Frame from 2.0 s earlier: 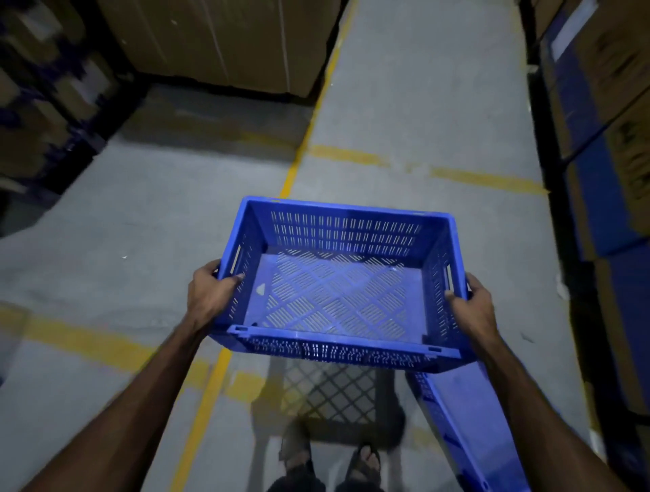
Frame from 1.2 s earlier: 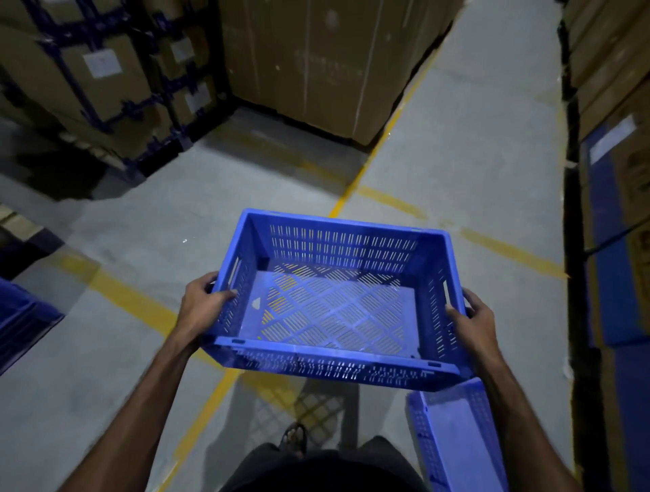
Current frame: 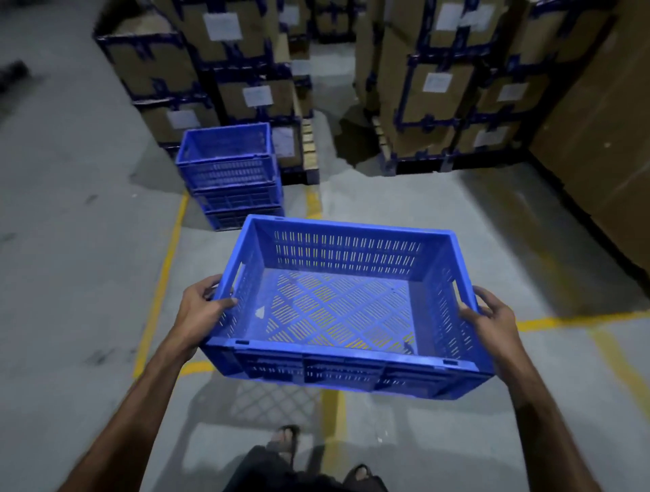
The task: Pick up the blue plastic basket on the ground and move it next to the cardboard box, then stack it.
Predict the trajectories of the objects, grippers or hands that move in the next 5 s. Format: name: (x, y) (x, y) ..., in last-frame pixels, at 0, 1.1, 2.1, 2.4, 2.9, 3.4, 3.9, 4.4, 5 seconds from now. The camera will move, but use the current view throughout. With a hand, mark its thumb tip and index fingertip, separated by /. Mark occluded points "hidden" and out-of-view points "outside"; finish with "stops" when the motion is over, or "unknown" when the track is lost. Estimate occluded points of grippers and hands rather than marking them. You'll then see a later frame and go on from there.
blue plastic basket with lattice bottom: (347, 307) (177, 242) (186, 156) (184, 145) (177, 118) (194, 106) (205, 100) (207, 108) (208, 107)
left hand: (235, 300)/(234, 278) (70, 263)/(67, 246) (105, 171)/(103, 161) (110, 156)/(110, 148) (117, 122)/(118, 115) (139, 107)/(140, 100) (157, 103)/(160, 99) (164, 112)/(164, 112) (177, 119)/(176, 119)
right hand: (462, 310)/(464, 288) (273, 212)/(277, 198) (255, 135)/(258, 125) (247, 126)/(254, 120) (235, 111)/(240, 105) (247, 100)/(252, 98) (249, 99)/(257, 99) (243, 104)/(257, 107) (246, 111)/(259, 110)

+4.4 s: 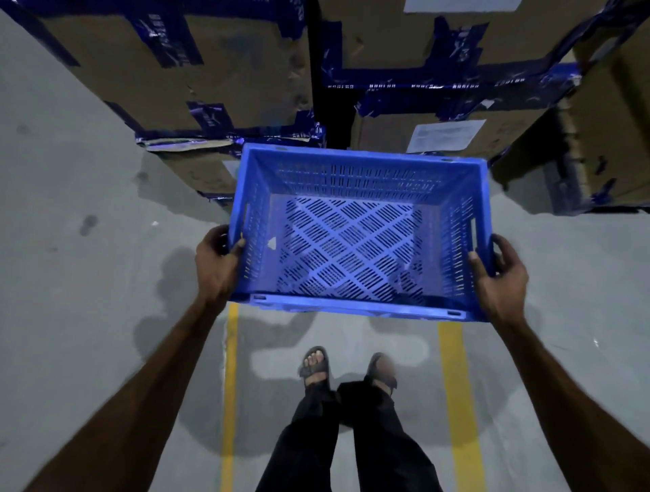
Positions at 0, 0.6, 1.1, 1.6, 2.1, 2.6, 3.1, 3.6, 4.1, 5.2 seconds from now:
left hand: (243, 243)/(240, 232) (289, 289)/(278, 271) (287, 309)/(275, 296) (282, 305)/(273, 295) (296, 307)/(288, 309) (296, 309)/(288, 296) (294, 308)/(289, 301) (291, 307)/(288, 298) (298, 302)/(286, 288) (261, 240)/(254, 238)
right hand: (470, 251)/(488, 237) (470, 266)/(488, 240) (476, 318)/(475, 304) (457, 311)/(454, 302) (468, 295)/(461, 289) (471, 293)/(465, 289) (468, 295)/(465, 287) (466, 298)/(466, 287) (468, 296)/(469, 287) (468, 224)/(472, 229)

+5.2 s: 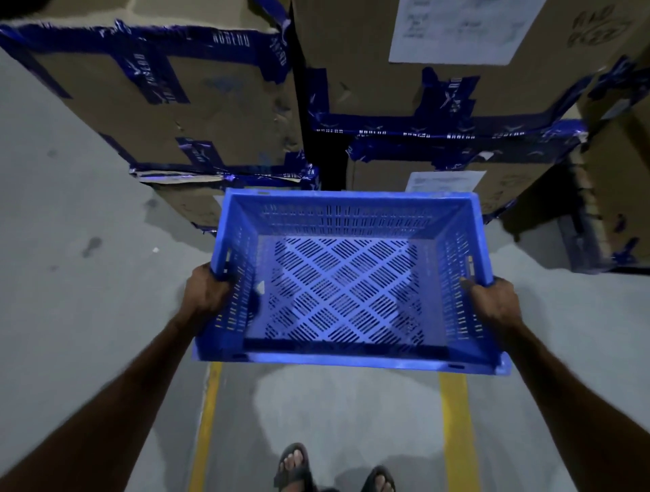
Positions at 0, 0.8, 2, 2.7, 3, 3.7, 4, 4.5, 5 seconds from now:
left hand: (234, 282)/(230, 278) (232, 284)/(228, 273) (236, 280)/(230, 279) (349, 236)/(344, 187) (349, 242)/(352, 190) (351, 256)/(356, 191) (340, 273)/(340, 208) outside/(246, 447) outside
right hand: (465, 281)/(470, 287) (466, 282)/(471, 295) (464, 279)/(474, 294) (316, 425)/(336, 352) (313, 433)/(332, 346) (312, 420)/(331, 336) (331, 416)/(353, 348) outside/(495, 433) outside

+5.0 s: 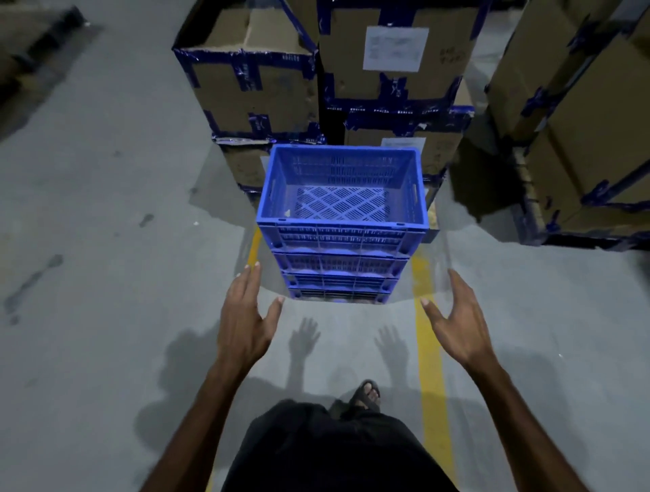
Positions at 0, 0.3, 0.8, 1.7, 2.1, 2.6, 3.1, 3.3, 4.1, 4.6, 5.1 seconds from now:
left hand: (279, 297)/(256, 267) (277, 341)/(260, 299) (280, 466)/(272, 408) outside unknown
right hand: (426, 300)/(452, 270) (423, 361)/(459, 331) outside unknown

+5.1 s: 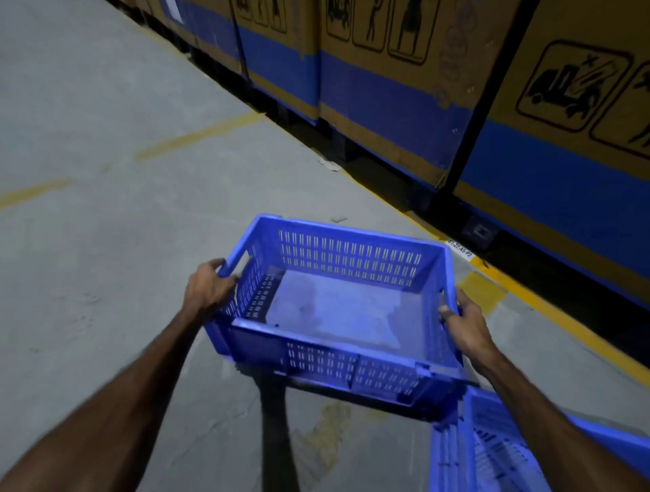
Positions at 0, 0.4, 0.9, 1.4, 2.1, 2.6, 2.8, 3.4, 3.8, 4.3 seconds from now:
blue plastic basket with solid bottom: (337, 309) (277, 238) hidden hidden hidden hidden hidden hidden hidden hidden
left hand: (239, 276)/(226, 263) (89, 231)/(82, 221) unknown
right hand: (444, 308)/(439, 291) (440, 203)/(429, 183) unknown

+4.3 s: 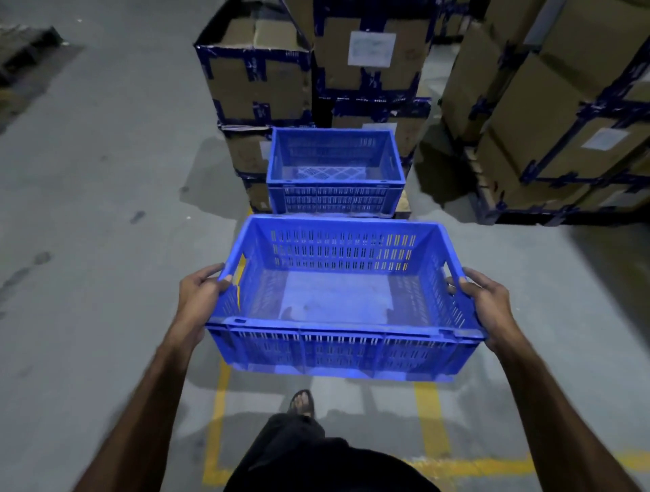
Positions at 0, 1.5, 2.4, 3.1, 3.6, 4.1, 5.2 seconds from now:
blue plastic basket with solid bottom: (344, 296) (335, 122) (332, 115) (334, 106) stops
left hand: (229, 281)/(226, 268) (257, 111)/(252, 102) (262, 110)/(258, 101) (277, 125)/(269, 132) (280, 129)/(271, 135) (285, 132)/(275, 139) (288, 130)/(279, 136)
right hand: (459, 286)/(460, 272) (409, 116)/(413, 115) (401, 119)/(408, 119) (377, 137)/(375, 144) (376, 135)/(377, 142) (380, 126)/(381, 137) (383, 129)/(387, 136)

